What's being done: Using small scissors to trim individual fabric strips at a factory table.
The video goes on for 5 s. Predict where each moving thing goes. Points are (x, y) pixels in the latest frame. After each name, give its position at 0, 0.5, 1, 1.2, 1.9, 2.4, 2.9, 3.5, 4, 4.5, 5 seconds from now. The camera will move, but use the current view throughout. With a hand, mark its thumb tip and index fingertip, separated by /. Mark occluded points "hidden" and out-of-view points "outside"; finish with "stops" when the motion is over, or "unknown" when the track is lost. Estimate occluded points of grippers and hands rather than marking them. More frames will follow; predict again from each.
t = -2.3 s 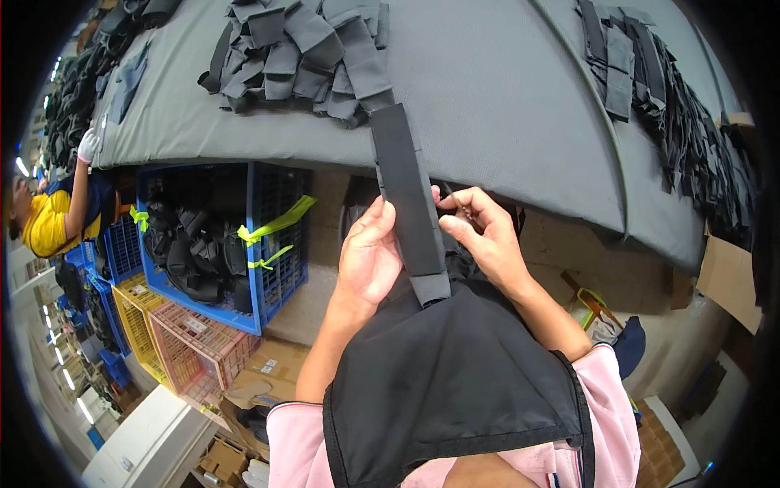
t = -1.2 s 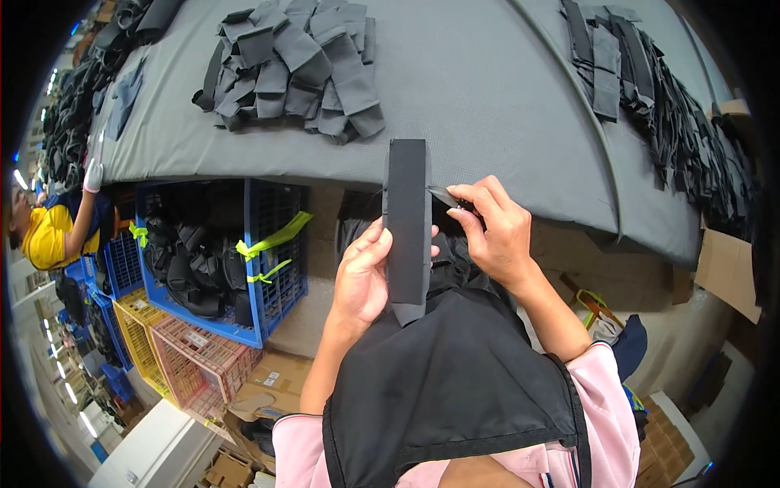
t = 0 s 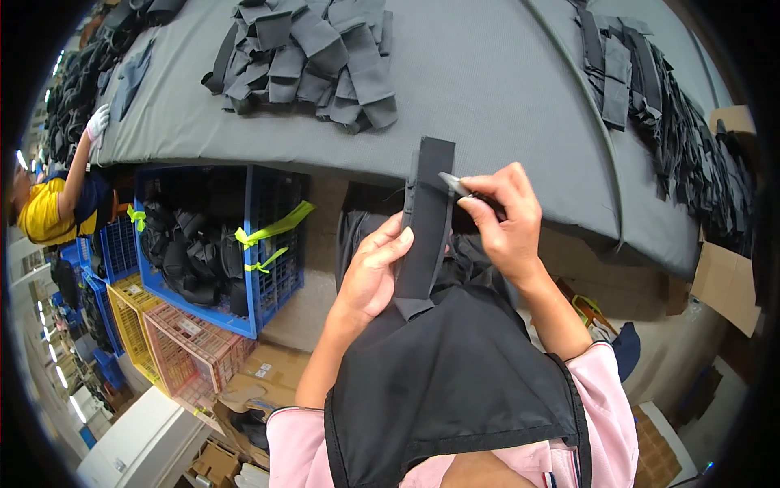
grey and black fabric strap: (425, 224) (423, 223) (413, 211) (404, 209) (386, 229) (388, 228) (392, 215) (402, 238) (409, 235) (402, 208) (406, 198)
small thread snips: (467, 193) (459, 184) (468, 203) (454, 223) (411, 265) (397, 269) (413, 257) (450, 260) (426, 174) (450, 166) (473, 174)
left hand: (412, 229)/(428, 209) (398, 209)/(433, 189) (385, 181)/(419, 170) (377, 185)/(402, 173) (390, 209)/(398, 207) (389, 207)/(417, 200) (382, 204)/(404, 201) (364, 194)/(406, 176) (396, 206)/(401, 162) (422, 204)/(409, 159) (425, 213)/(415, 167)
right hand: (464, 200)/(469, 186) (440, 195)/(446, 194) (449, 206)/(459, 180) (440, 234)/(448, 213) (414, 270)/(413, 251) (402, 277)/(403, 258) (395, 266)/(407, 228) (441, 268)/(441, 244) (428, 184)/(428, 164) (450, 177)/(451, 162) (468, 187)/(470, 174)

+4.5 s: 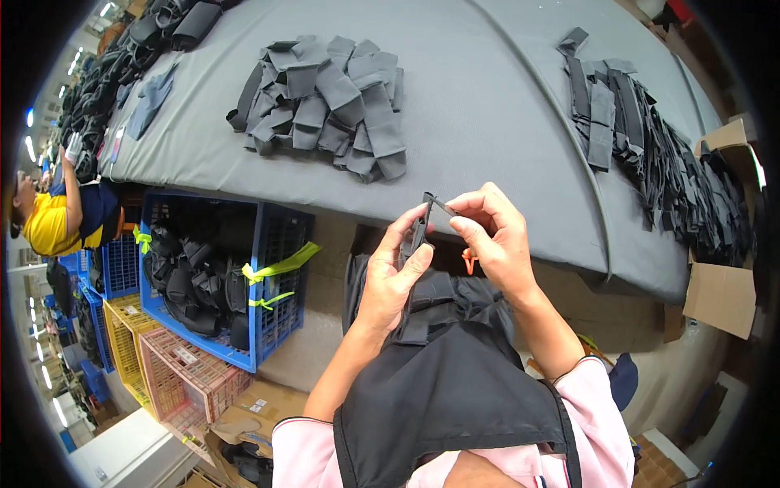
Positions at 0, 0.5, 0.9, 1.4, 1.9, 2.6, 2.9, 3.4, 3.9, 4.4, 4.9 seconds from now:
grey and black fabric strap: (412, 250) (415, 241) (420, 238) (431, 239) (427, 265) (426, 272) (429, 273) (425, 252) (423, 252) (434, 271) (428, 277)
small thread snips: (453, 213) (472, 221) (468, 236) (472, 228) (467, 210) (470, 254) (449, 252) (451, 256) (455, 256) (461, 266) (446, 274)
left hand: (429, 246)/(418, 207) (431, 255)/(424, 214) (430, 255)/(427, 216) (441, 258)/(437, 216) (432, 261)/(441, 251) (436, 255)/(436, 247) (437, 261)/(432, 239) (418, 265)/(393, 215) (414, 264)/(392, 214) (444, 275)/(431, 252) (433, 280)/(430, 261)
right hand: (454, 223)/(454, 210) (468, 232)/(470, 220) (466, 244)/(476, 224) (452, 230)/(462, 221) (450, 220)/(458, 212) (463, 259)/(471, 244) (452, 260)/(458, 245) (451, 265)/(457, 248) (459, 263)/(461, 249) (446, 269)/(454, 266) (448, 277)/(441, 260)

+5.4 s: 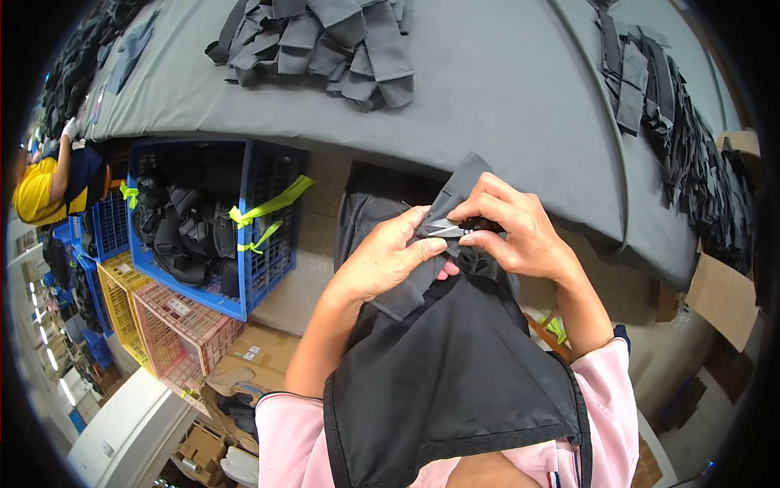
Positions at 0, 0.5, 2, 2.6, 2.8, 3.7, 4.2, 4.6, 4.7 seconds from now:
grey and black fabric strap: (433, 235) (435, 239) (436, 245) (430, 215) (434, 213) (437, 213) (440, 219) stops
small thread snips: (455, 231) (461, 231) (461, 239) (477, 239) (467, 236) (491, 208) (486, 207) (492, 210) (486, 208)
left hand: (446, 240)/(452, 226) (448, 243)/(453, 227) (447, 250)/(455, 230) (435, 221)/(436, 194) (433, 214)/(437, 189) (442, 217)/(443, 196) (442, 222)/(448, 204) (448, 226)/(451, 199) (448, 229)/(451, 198)
right hand: (469, 239)/(463, 214) (472, 241)/(464, 216) (473, 247)/(465, 227) (479, 247)/(482, 226) (471, 245)/(472, 223) (488, 218)/(493, 198) stops

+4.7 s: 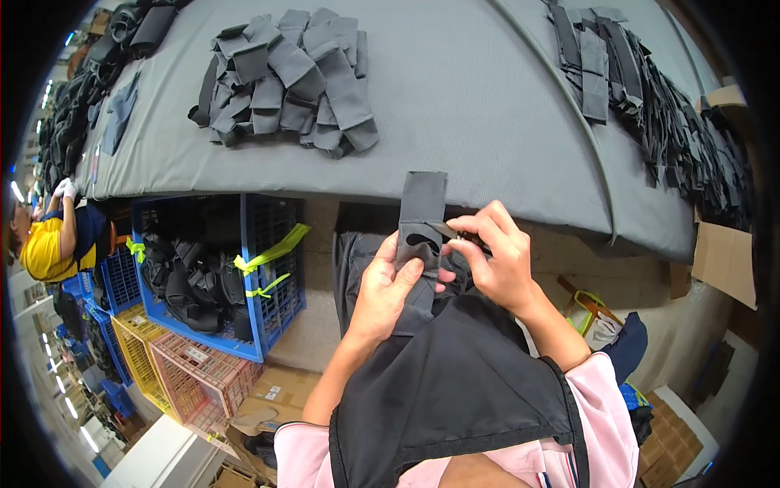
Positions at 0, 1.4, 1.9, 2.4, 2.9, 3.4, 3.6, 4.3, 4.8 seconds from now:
grey and black fabric strap: (419, 251) (424, 250) (376, 220) (362, 210) (366, 210) (370, 210) (372, 211) (354, 211) (349, 215)
small thread snips: (455, 233) (454, 220) (454, 254) (424, 290) (417, 287) (418, 286) (417, 287) (428, 283) (424, 284)
left hand: (422, 258)/(424, 228) (427, 255)/(427, 229) (365, 213)/(385, 201) (345, 196)/(357, 186) (349, 191)/(360, 187) (353, 191)/(363, 184) (356, 191)/(365, 185) (326, 194)/(337, 182) (317, 201)/(326, 185)
right hand: (460, 241)/(461, 222) (454, 223)/(453, 208) (455, 263)/(455, 244) (432, 298)/(430, 280) (428, 294)/(422, 278) (426, 294)/(421, 275) (425, 295)/(421, 276) (433, 291)/(429, 274) (428, 290)/(428, 274)

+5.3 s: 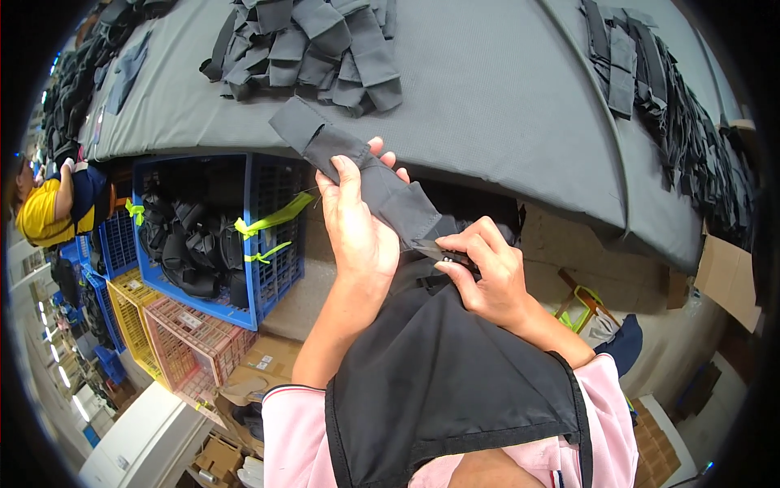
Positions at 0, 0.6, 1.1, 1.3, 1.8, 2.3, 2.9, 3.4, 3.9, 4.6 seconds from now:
grey and black fabric strap: (368, 173) (368, 175) (388, 168) (390, 171) (396, 167) (405, 165) (403, 169) (403, 175) stops
small thread snips: (441, 254) (448, 253) (466, 224) (447, 274) (465, 236) (443, 262) (459, 235) (451, 233) (457, 239) (431, 243)
left hand: (335, 155)/(345, 142) (332, 156)/(347, 144) (371, 153)/(386, 139) (374, 154)/(391, 140) (386, 154)/(397, 151) (395, 152)/(404, 148) (395, 150)/(403, 144) (389, 153)/(402, 151) (391, 156)/(402, 151) (391, 169)/(411, 154)
right hand: (444, 263)/(447, 243) (443, 260)/(447, 242) (440, 244)/(445, 199) (445, 265)/(433, 253) (464, 244)/(466, 215) (452, 261)/(437, 247) (462, 247)/(465, 221) (454, 241)/(459, 221) (458, 247)/(465, 226) (442, 252)/(444, 235)

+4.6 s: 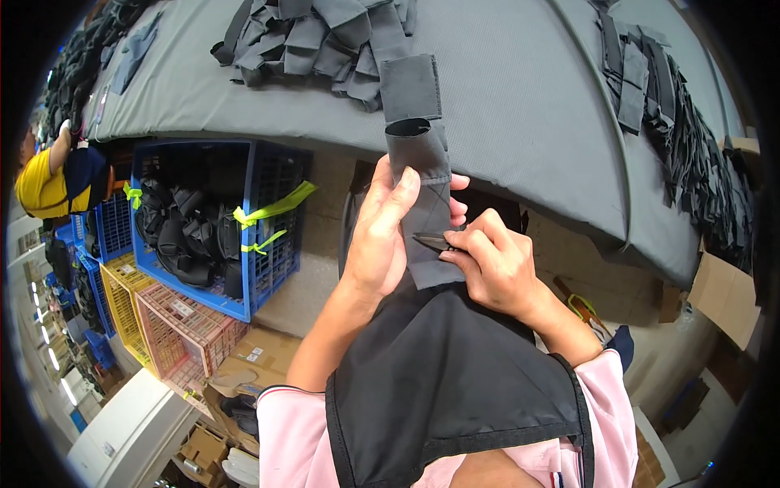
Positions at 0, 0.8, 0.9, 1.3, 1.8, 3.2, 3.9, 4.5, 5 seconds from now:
grey and black fabric strap: (423, 174) (411, 184) (415, 186) (417, 188) (437, 212) (439, 228) (440, 235) (445, 237) (413, 216)
small thread snips: (440, 244) (472, 257) (471, 251) (464, 244) (476, 214) (501, 226) (493, 223) (472, 223) (454, 317)
left hand: (409, 167)/(428, 154) (395, 165)/(415, 161) (397, 166)/(418, 161) (402, 166)/(425, 165) (437, 204)/(428, 161) (447, 223)/(444, 194) (447, 233)/(432, 225) (458, 249)/(447, 227) (389, 138)/(399, 171)
right hand: (450, 254)/(454, 238) (456, 273)/(467, 244) (461, 263)/(474, 233) (469, 255)/(474, 236) (467, 218)/(463, 184) (486, 236)/(501, 208) (490, 234)/(494, 219) (473, 232)/(486, 216) (463, 293)/(447, 274)

